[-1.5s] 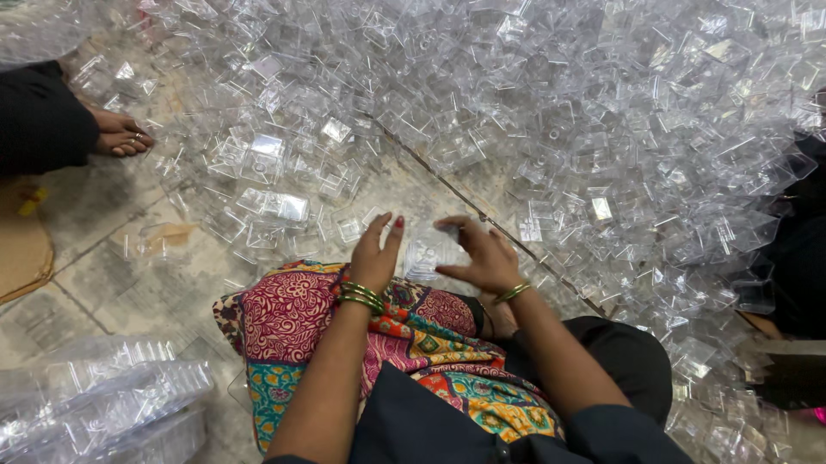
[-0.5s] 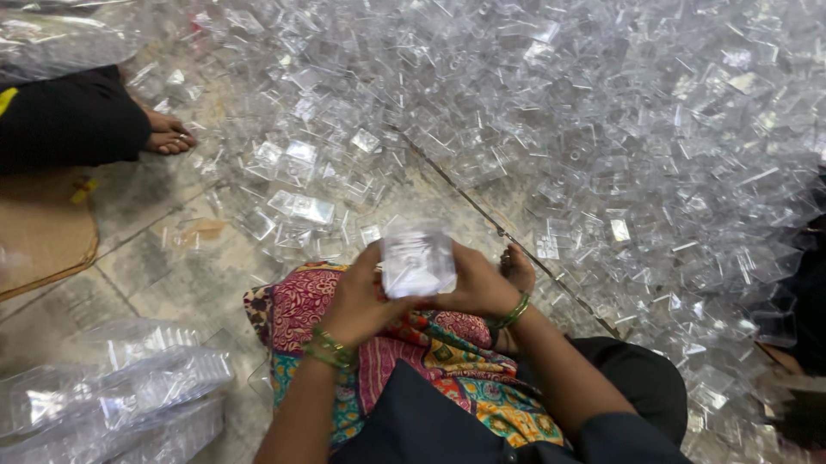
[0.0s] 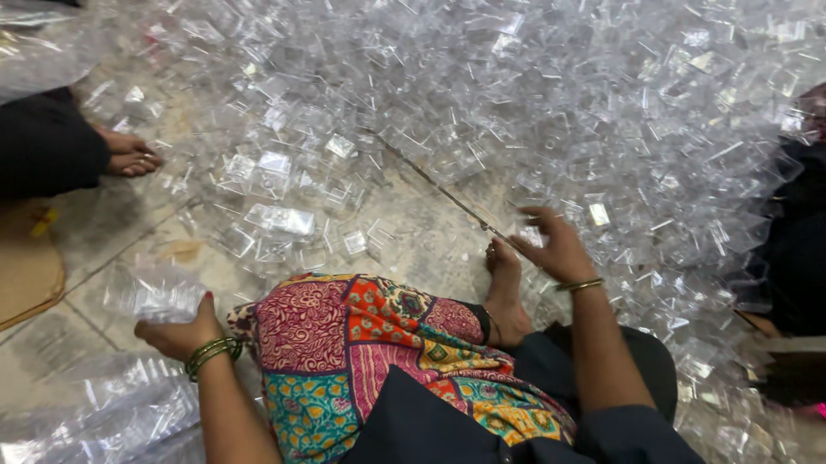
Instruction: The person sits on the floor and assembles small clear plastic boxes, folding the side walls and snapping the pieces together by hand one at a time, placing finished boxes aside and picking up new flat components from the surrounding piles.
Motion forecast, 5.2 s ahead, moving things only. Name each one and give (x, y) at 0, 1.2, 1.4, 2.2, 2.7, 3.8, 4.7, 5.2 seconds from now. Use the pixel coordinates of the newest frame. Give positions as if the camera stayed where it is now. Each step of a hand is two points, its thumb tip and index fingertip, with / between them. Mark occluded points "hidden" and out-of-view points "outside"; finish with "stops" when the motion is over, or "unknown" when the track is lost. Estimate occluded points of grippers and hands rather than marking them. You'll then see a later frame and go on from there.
stack of clear plastic boxes: (155, 294) (158, 317) (158, 317) (158, 317) (158, 317) (158, 317) (158, 317) hidden
short stack of clear plastic boxes: hidden (470, 256) (455, 277) (453, 265) (438, 270) (451, 270) stops
left hand: (208, 276)/(114, 309) (478, 278)/(463, 219) (471, 299)/(457, 258) (437, 263)/(447, 248) (414, 240)/(410, 232) (441, 248)/(443, 240) (408, 218)/(418, 227) (412, 220)/(413, 227)
right hand: (515, 244)/(524, 213) (473, 262)/(475, 274) (461, 264)/(470, 265) (465, 286)/(457, 239) (448, 296)/(451, 236) (465, 252)/(456, 243) (457, 284)/(465, 236) (538, 287)/(558, 239)

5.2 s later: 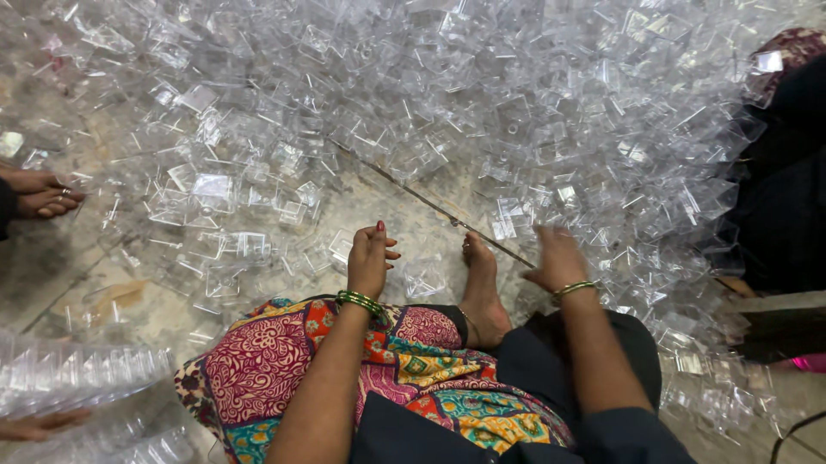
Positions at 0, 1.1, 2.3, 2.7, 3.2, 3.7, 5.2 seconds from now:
short stack of clear plastic boxes: (423, 277) (423, 277) (423, 277) (432, 271) (398, 269) stops
small clear plastic box: hidden (406, 236) (428, 256) hidden hidden hidden hidden
left hand: (381, 223)/(383, 230) (401, 234)/(401, 213) (442, 279)/(425, 233) (435, 278)/(418, 242) (377, 225)/(360, 220) (407, 267)/(382, 251) (345, 225)/(244, 225)
right hand: (518, 275)/(534, 223) (446, 256)/(439, 246) (444, 284)/(445, 223) (429, 295)/(428, 252) (438, 259)/(458, 209) (510, 233)/(526, 205) (525, 212)/(527, 212)

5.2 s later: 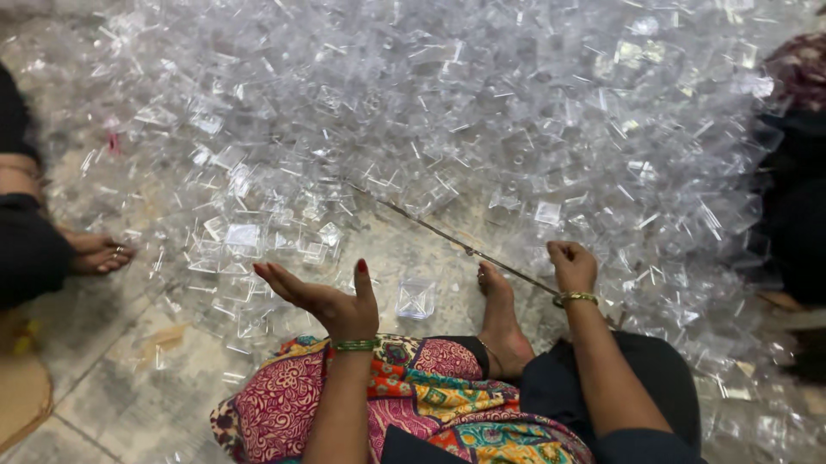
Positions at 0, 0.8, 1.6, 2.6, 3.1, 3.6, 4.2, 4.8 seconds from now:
small clear plastic box: hidden (436, 293) (413, 288) (391, 286) (166, 463) (184, 442) (291, 454) (299, 443)
left hand: (364, 261)/(271, 267) (459, 314)/(416, 254) (423, 284)/(403, 257) (379, 262)/(385, 257) outside/(128, 426) (204, 446)/(143, 428) (322, 440)/(268, 434) (327, 422)/(273, 422)
right hand: (543, 236)/(545, 236) (465, 277)/(454, 256) (442, 282)/(433, 260) (572, 219)/(571, 219) (577, 214)/(576, 216) (661, 219)/(663, 223) (649, 207)/(655, 208) (635, 210)/(645, 216)

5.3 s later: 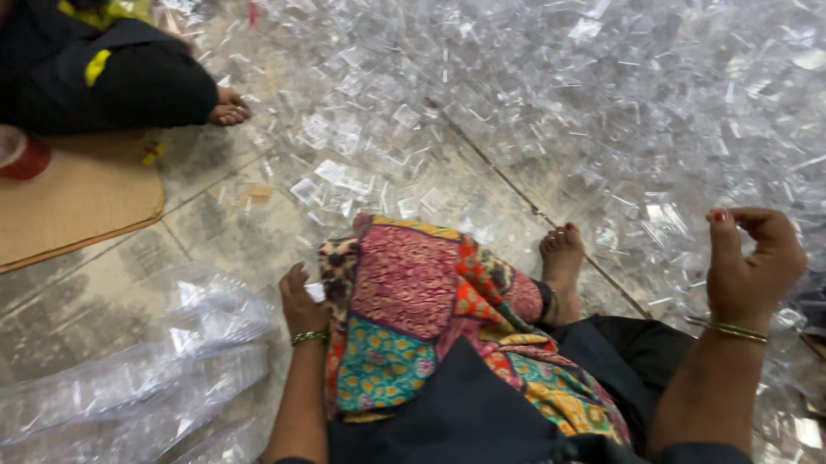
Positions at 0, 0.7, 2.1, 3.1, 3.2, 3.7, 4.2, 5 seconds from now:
left hand: (326, 293)/(302, 253) (289, 319)/(235, 290) (485, 252)/(472, 206) (477, 236)/(476, 187) (473, 237)/(481, 191) (459, 204)/(456, 199) (452, 195)/(441, 195) (498, 242)/(483, 201)
right hand: (721, 218)/(724, 227) (648, 224)/(645, 229) (568, 250)/(604, 221) (510, 250)/(528, 198) (482, 254)/(505, 195) (457, 254)/(492, 224) (567, 232)/(607, 215) (546, 221)/(538, 214)

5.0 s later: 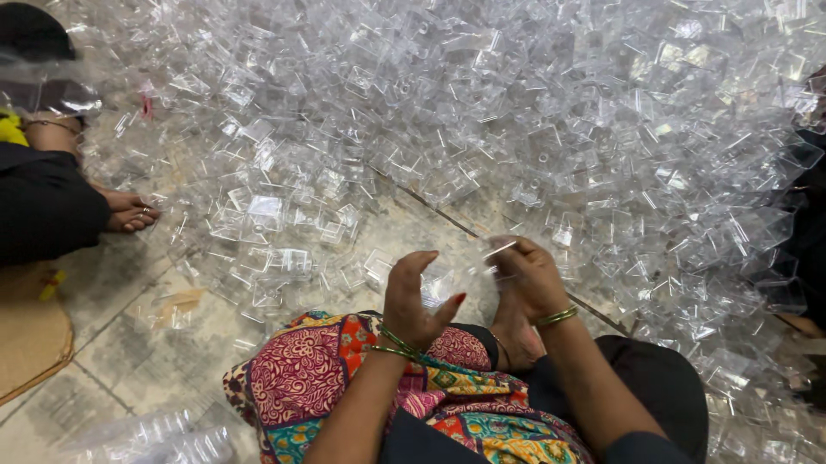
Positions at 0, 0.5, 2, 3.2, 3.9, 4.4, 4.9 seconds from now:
small clear plastic box: (475, 264) (448, 271) hidden hidden hidden hidden hidden
nested clear plastic boxes: hidden hidden (266, 370) (315, 380) (788, 430) outside outside
left hand: (458, 293)/(431, 256) (440, 276)/(442, 272) (301, 341)/(234, 361) (370, 382)/(324, 345) (490, 367)/(475, 304) (470, 350)/(440, 326) (465, 356)/(438, 327)
right hand: (503, 250)/(493, 243) (463, 311)/(465, 238) (570, 257)/(586, 208) (446, 420)/(458, 335) (716, 405)/(822, 432) outside outside

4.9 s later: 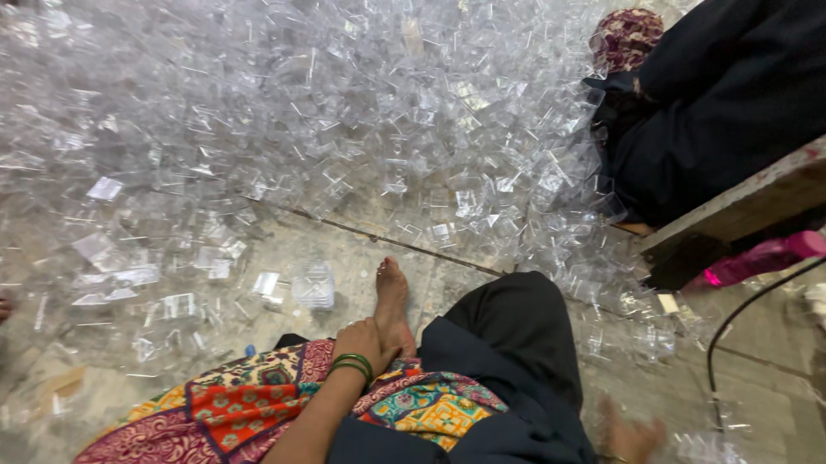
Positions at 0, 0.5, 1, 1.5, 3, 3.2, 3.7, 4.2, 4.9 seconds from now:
left hand: (400, 348)/(370, 330) (401, 356)/(367, 336) (408, 351)/(371, 338) (407, 348)/(373, 338) (404, 345)/(366, 339) (408, 339)/(371, 333) (408, 337)/(370, 332) (412, 337)/(374, 331) (419, 330)/(382, 328)
right hand: (593, 385)/(644, 368) (529, 295)/(543, 262) (526, 261)/(566, 261) (421, 256)/(452, 225) (565, 261)/(607, 261) (538, 248)/(574, 243) (471, 238)/(482, 222) (581, 312)/(562, 322) (484, 228)/(495, 239)

